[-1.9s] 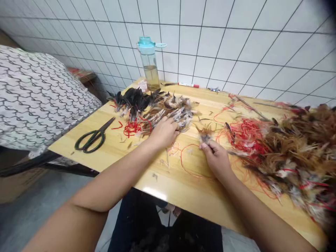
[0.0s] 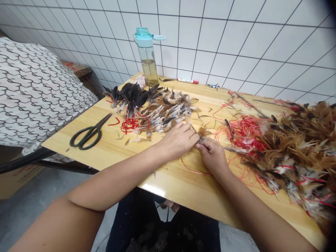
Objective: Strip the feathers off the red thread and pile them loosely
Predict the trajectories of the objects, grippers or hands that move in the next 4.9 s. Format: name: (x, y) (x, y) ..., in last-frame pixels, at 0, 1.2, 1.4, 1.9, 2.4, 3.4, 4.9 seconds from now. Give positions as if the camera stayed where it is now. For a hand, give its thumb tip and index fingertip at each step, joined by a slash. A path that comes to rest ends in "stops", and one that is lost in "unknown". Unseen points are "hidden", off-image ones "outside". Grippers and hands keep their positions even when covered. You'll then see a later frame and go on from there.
small bunch of brown feathers: (202, 134) (207, 130) (207, 130) (207, 130) (209, 129) (210, 125) (201, 124)
left hand: (197, 141)/(192, 142) (180, 127)/(180, 128) (175, 126)/(177, 127) (175, 128)/(179, 127) (188, 132)/(187, 132) (197, 129)/(196, 132) (195, 124)/(194, 125)
right hand: (197, 144)/(196, 149) (203, 140)/(201, 146) (203, 140)/(201, 146) (203, 140)/(201, 146) (206, 138)/(204, 144) (206, 133)/(206, 139) (196, 135)/(197, 140)

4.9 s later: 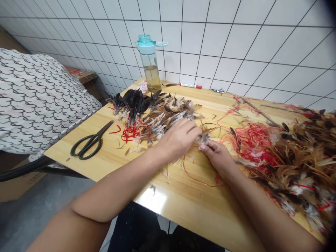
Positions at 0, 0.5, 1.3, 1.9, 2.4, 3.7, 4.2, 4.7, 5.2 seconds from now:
small bunch of brown feathers: (204, 135) (208, 133) (208, 133) (206, 134) (202, 136) (211, 131) (206, 134) (205, 135) (203, 135)
left hand: (198, 136)/(197, 136) (187, 144)/(182, 142) (191, 138)/(190, 141) (196, 144)/(193, 146) (195, 144)/(192, 145) (198, 141)/(200, 131) (196, 137)/(199, 136) (197, 142)/(199, 137) (200, 142)/(192, 135)
right hand: (199, 146)/(200, 151) (204, 141)/(205, 149) (205, 141)/(206, 149) (205, 142)/(206, 150) (198, 146)/(199, 152) (206, 139)/(205, 142) (201, 142)/(202, 147) (197, 145)/(198, 151) (198, 146)/(198, 152)

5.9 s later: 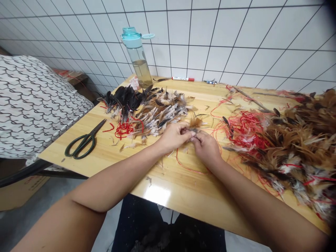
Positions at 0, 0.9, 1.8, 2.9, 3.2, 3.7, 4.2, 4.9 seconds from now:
small bunch of brown feathers: (195, 125) (193, 127) (188, 125) (191, 124) (193, 126) (210, 114) (219, 111) (204, 120)
left hand: (195, 135)/(190, 137) (198, 138)/(195, 134) (197, 129)/(190, 134) (198, 135)/(194, 132) (199, 139)/(195, 138) (190, 124)/(191, 121) (200, 123)/(199, 124) (192, 130)/(192, 132)
right hand: (192, 138)/(189, 142) (190, 139)/(190, 144) (191, 135)/(188, 140) (190, 138)/(188, 143) (190, 142)/(190, 146) (203, 126)/(206, 131) (215, 120)/(213, 126) (205, 129)/(201, 135)

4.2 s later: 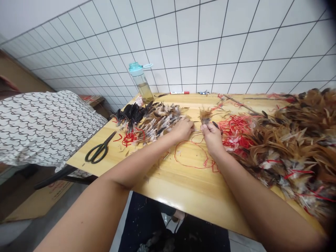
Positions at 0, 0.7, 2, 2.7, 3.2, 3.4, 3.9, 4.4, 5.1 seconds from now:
small bunch of brown feathers: (205, 118) (194, 126) (190, 127) (193, 126) (191, 128) (187, 129) (186, 131) (189, 128) (193, 124)
left hand: (193, 129)/(192, 130) (183, 135)/(183, 137) (173, 136)/(173, 136) (178, 135)/(180, 137) (179, 135)/(180, 137) (180, 135)/(180, 137) (180, 135)/(179, 137) (170, 126)/(172, 125) (173, 137)/(174, 140)
right hand: (202, 125)/(202, 130) (195, 133)/(193, 139) (190, 136)/(190, 141) (194, 134)/(192, 139) (192, 136)/(191, 142) (189, 138)/(188, 145) (184, 140)/(184, 146) unknown

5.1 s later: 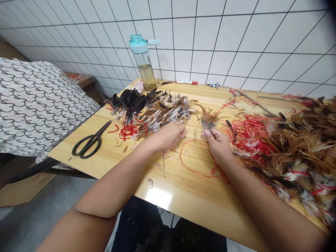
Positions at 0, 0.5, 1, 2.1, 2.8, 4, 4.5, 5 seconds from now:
small bunch of brown feathers: (208, 121) (201, 126) (198, 127) hidden (220, 117) (211, 123) (227, 117) hidden
left hand: (181, 134)/(182, 137) (190, 133)/(192, 136) (193, 135)/(192, 137) (182, 122)/(185, 123) (191, 123)/(192, 126) (208, 129)/(203, 129) (196, 117)/(199, 118) (205, 117)/(205, 119)
right hand: (204, 131)/(202, 136) (200, 135)/(198, 141) (195, 138)/(194, 143) unknown

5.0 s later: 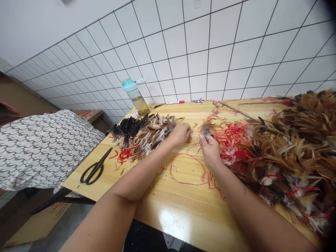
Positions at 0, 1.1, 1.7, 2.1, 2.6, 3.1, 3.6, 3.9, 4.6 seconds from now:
small bunch of brown feathers: hidden (197, 134) (191, 137) (189, 139) (191, 136) (187, 142) (184, 137) (188, 136) (185, 135)
left hand: (189, 132)/(190, 133) (184, 140)/(184, 141) (184, 139)/(182, 140) (184, 139)/(182, 140) (185, 143)/(183, 143) (187, 148)/(186, 149) (186, 144)/(185, 146) (188, 144)/(189, 143) (189, 144)/(189, 142)

